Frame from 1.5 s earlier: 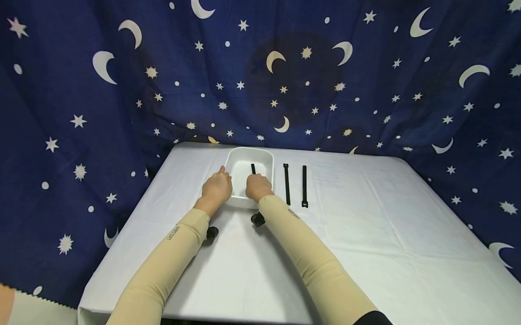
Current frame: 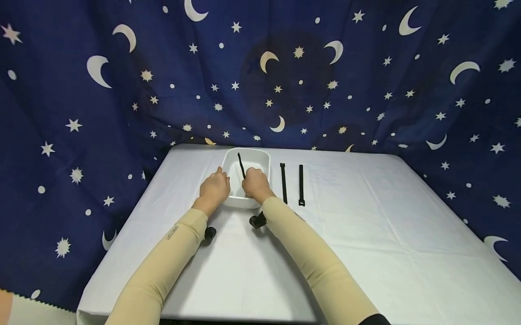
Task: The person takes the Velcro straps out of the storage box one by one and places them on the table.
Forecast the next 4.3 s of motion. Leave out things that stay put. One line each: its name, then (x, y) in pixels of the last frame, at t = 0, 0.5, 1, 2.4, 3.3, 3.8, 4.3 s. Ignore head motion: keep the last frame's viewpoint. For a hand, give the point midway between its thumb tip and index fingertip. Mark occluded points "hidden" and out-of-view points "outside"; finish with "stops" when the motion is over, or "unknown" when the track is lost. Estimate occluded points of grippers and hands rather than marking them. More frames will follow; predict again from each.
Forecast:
black Velcro strap: (243, 172) (244, 173) (245, 170) (275, 168) (307, 175) (319, 180) (322, 186)
right hand: (255, 183) (256, 177) (256, 174) (286, 172) (320, 180) (331, 183) (335, 189)

